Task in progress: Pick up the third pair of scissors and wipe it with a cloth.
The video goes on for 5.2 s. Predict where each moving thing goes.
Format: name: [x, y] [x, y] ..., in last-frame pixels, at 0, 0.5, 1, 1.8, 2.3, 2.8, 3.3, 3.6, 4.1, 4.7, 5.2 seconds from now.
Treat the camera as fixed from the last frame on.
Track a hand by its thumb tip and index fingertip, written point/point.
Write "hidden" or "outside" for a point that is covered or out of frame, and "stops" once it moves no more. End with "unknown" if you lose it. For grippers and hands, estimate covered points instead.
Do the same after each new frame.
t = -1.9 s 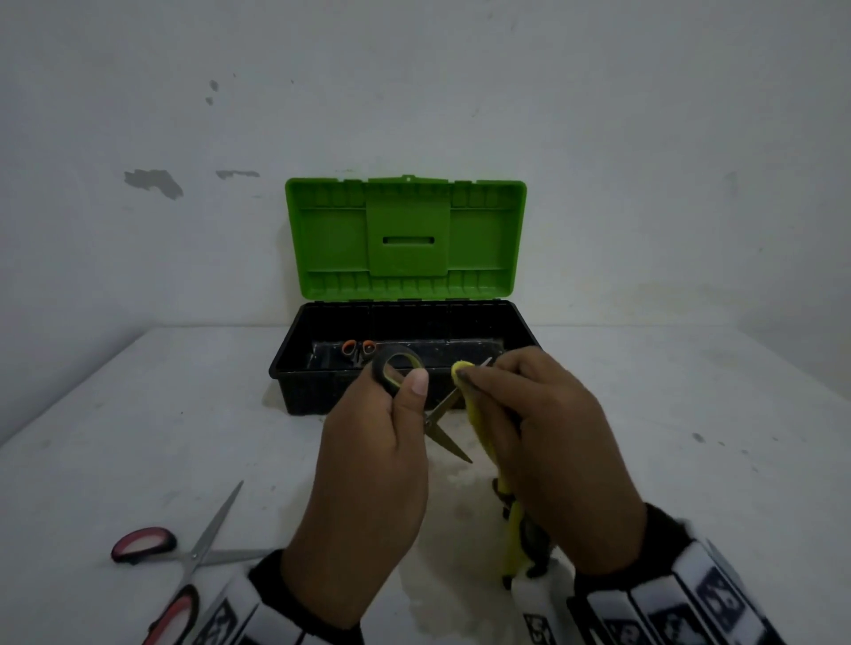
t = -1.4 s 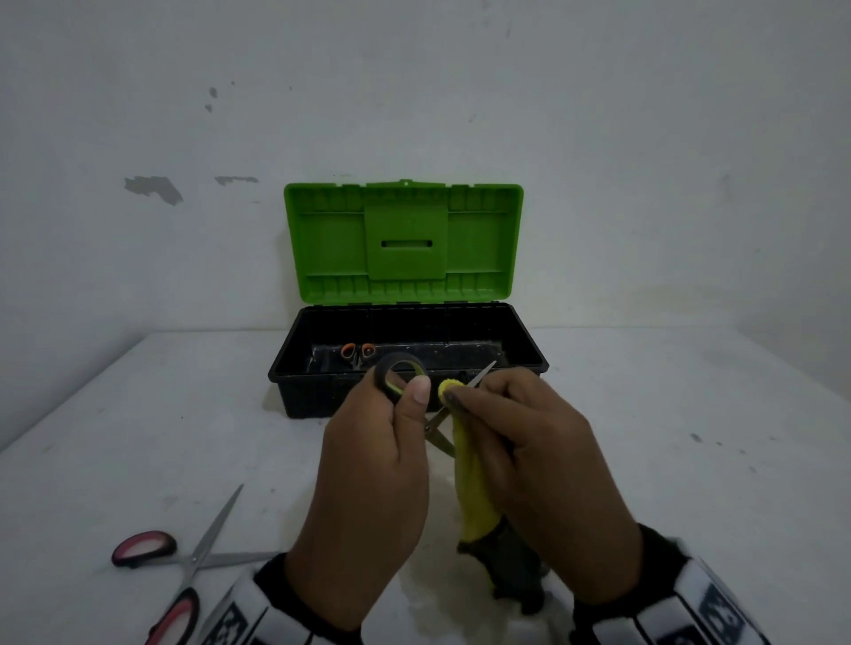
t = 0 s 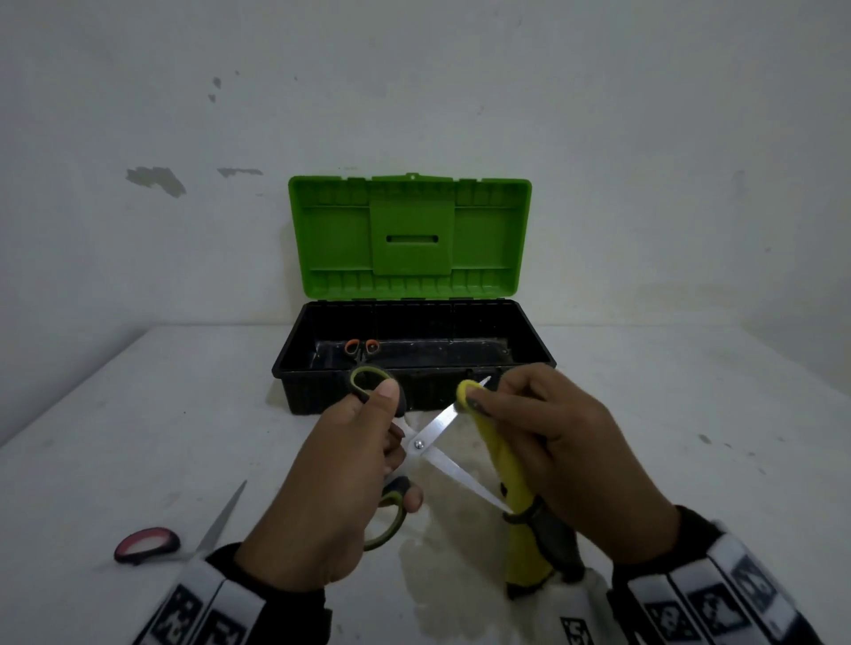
black and green scissors: [419, 444] [427, 485] [421, 471] [443, 492] [447, 488] [437, 479] [428, 438] [431, 443] [434, 445] [406, 441] [377, 412]
yellow and gray cloth: [520, 496] [531, 475] [498, 513] [502, 526] [499, 524] [518, 508] [495, 506] [489, 515] [491, 512] [508, 518] [536, 492]
left hand: [394, 380]/[400, 425] [416, 414]/[425, 461] [408, 402]/[415, 446] [445, 418]/[455, 473] [452, 415]/[452, 463] [427, 406]/[422, 459] [391, 384]/[410, 426] [394, 386]/[420, 420] [395, 391]/[424, 423] [354, 390]/[380, 429] [325, 385]/[359, 391]
right hand: [494, 410]/[467, 390] [509, 372]/[494, 357] [466, 450]/[455, 452] [469, 480]/[472, 492] [461, 467]/[474, 480] [538, 443]/[539, 452] [483, 440]/[480, 454] [452, 454]/[462, 456] [458, 449]/[467, 461] [507, 466]/[519, 480] [550, 467]/[548, 448]

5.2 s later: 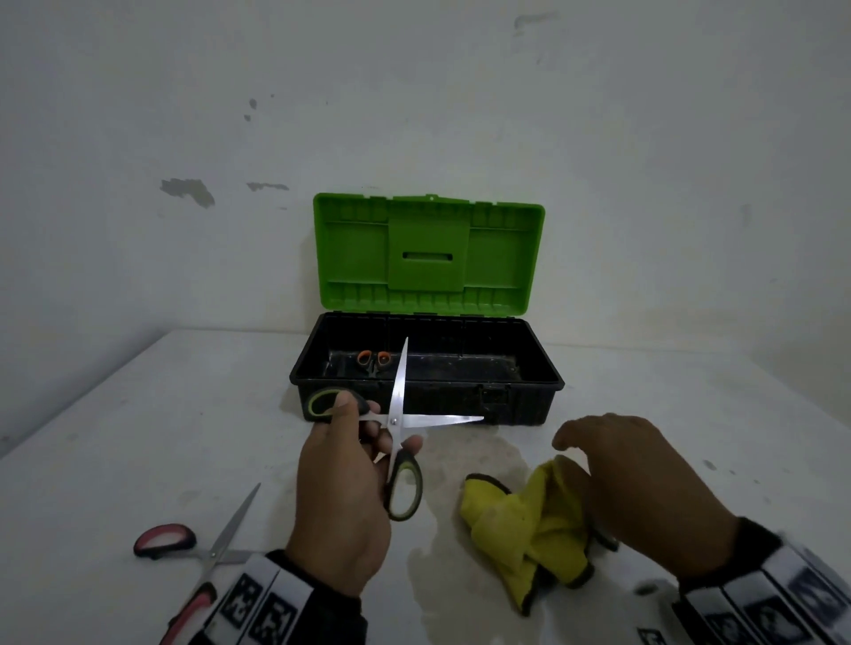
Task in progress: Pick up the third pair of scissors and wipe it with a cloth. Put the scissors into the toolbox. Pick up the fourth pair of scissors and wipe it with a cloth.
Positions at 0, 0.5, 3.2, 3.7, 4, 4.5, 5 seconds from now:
left hand: [347, 393]/[379, 401] [358, 414]/[382, 416] unknown
right hand: [557, 484]/[556, 466] [428, 479]/[424, 495] unknown

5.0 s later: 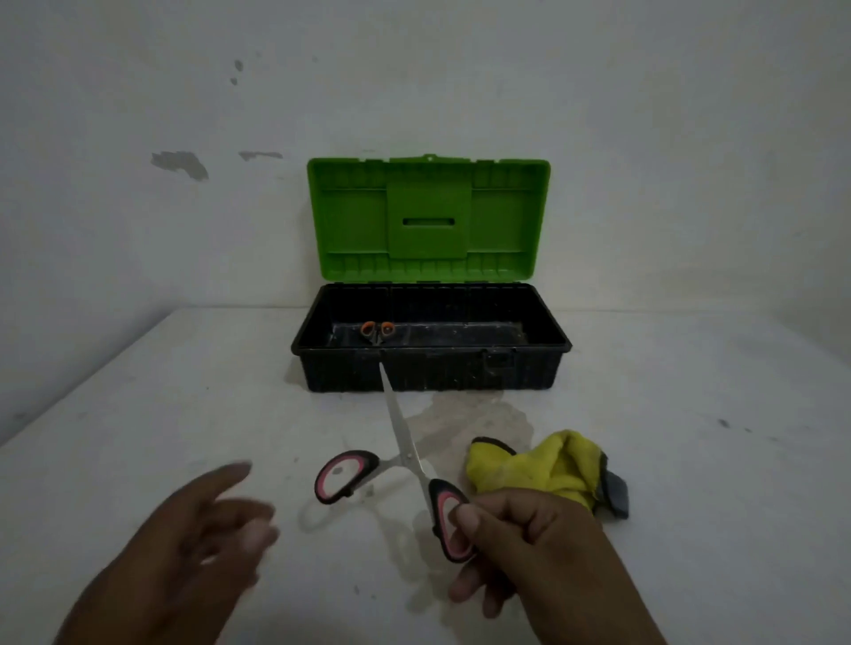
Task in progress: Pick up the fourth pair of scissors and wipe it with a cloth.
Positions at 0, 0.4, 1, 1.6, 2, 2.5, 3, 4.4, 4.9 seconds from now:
black and pink scissors: hidden [454, 456] [446, 424] [453, 364] [464, 383] [474, 402] [451, 410] [438, 394] [444, 398]
yellow and gray cloth: [548, 475] [548, 475] [544, 490] [566, 448] [523, 487] [516, 493] [515, 499] [540, 458] [502, 491]

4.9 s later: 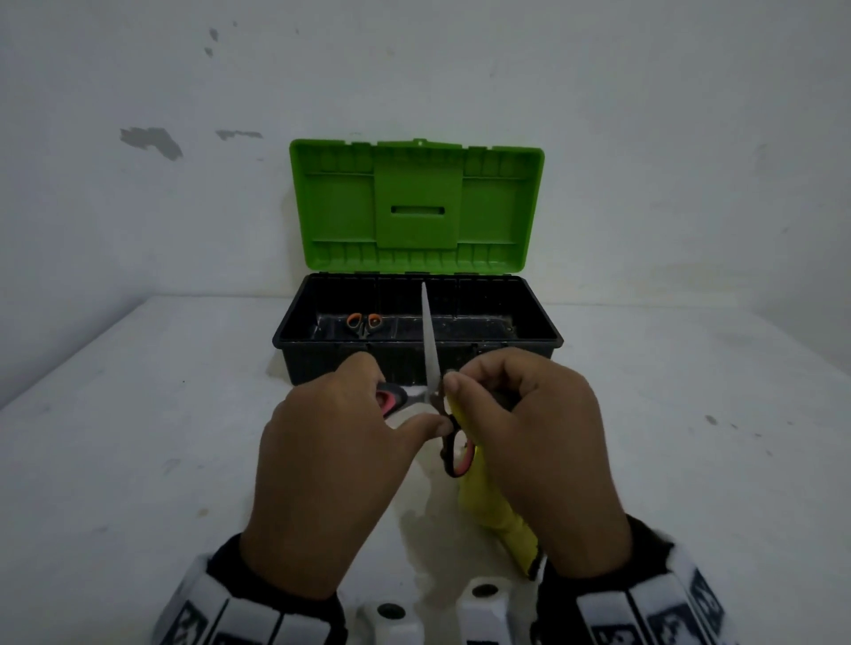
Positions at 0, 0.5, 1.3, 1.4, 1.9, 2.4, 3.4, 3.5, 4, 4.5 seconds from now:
black and pink scissors: [433, 394] [438, 398] [414, 376] [414, 380] [437, 402] [445, 407] [409, 402] [408, 392] [441, 394] [457, 397]
yellow and gray cloth: [492, 489] [504, 482] [540, 454] [527, 452] [501, 502] [536, 471] [537, 455] [539, 444] [538, 414] [509, 452]
left hand: [461, 423]/[389, 403] [467, 426]/[392, 411] [442, 408]/[363, 408] [442, 405]/[355, 410] [467, 432]/[376, 433] [469, 436]/[381, 438] [428, 428]/[352, 430] [411, 410]/[358, 422] [384, 365]/[401, 382] [401, 363]/[424, 368]
right hand: [450, 377]/[449, 391] [473, 363]/[479, 381] [552, 336]/[553, 350] [529, 350]/[536, 351] [461, 394]/[473, 405] [517, 359]/[531, 376] [579, 332]/[582, 337] [591, 325]/[579, 317] [562, 311]/[555, 300] [483, 379]/[477, 369]

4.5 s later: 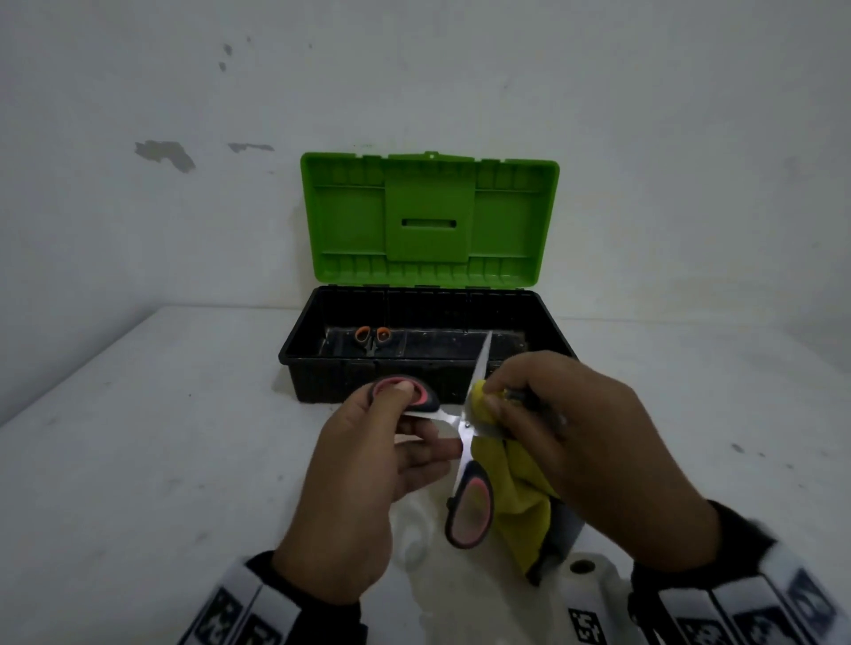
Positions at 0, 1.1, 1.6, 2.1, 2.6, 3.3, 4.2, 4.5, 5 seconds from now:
black and pink scissors: [467, 424] [447, 464] [455, 459] [452, 468] [459, 478] [446, 463] [433, 459] [442, 466] [447, 471]
yellow and gray cloth: [521, 487] [498, 534] [511, 519] [510, 523] [530, 488] [491, 524] [514, 499] [495, 544] [519, 508]
left hand: [409, 387]/[432, 392] [412, 372]/[434, 410] [402, 366]/[430, 396] [407, 369]/[434, 410] [423, 376]/[443, 413] [446, 399]/[449, 432] [376, 366]/[405, 406] [385, 375]/[422, 406] [394, 385]/[429, 410]
right hand: [495, 407]/[488, 396] [474, 466]/[453, 447] [515, 427]/[493, 407] [511, 424]/[485, 411] [535, 372]/[518, 362] [479, 434]/[466, 422] [527, 424]/[514, 414] [473, 466]/[455, 448] [502, 416]/[503, 411]

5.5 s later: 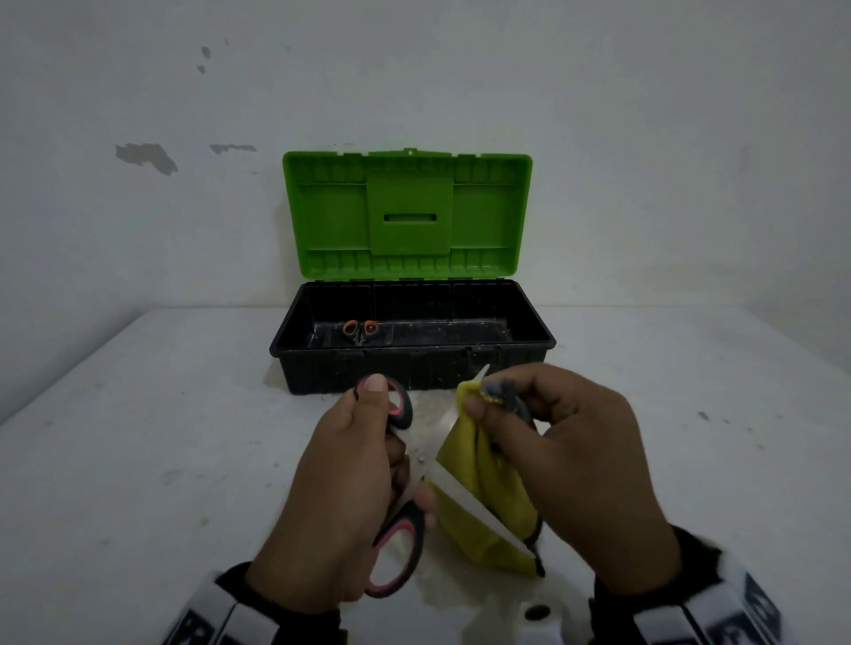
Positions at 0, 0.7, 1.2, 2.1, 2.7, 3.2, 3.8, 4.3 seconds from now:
black and pink scissors: [424, 464] [419, 443] [414, 440] [421, 447] [404, 422] [450, 395] [441, 429] [384, 388]
yellow and gray cloth: [491, 481] [476, 506] [461, 510] [496, 460] [483, 483] [484, 485] [487, 481] [529, 460]
left hand: [380, 376]/[414, 398] [380, 357]/[394, 403] [385, 353]/[399, 390] [417, 376]/[419, 406] [345, 353]/[381, 369] [455, 397]/[456, 401] [423, 410]/[433, 469] [382, 397]/[381, 447]
right hand: [469, 404]/[474, 399] [469, 418]/[449, 402] [448, 421]/[434, 408] [494, 345]/[524, 383] [483, 392]/[474, 401] [464, 350]/[414, 402] [481, 347]/[447, 403] [572, 351]/[542, 347]

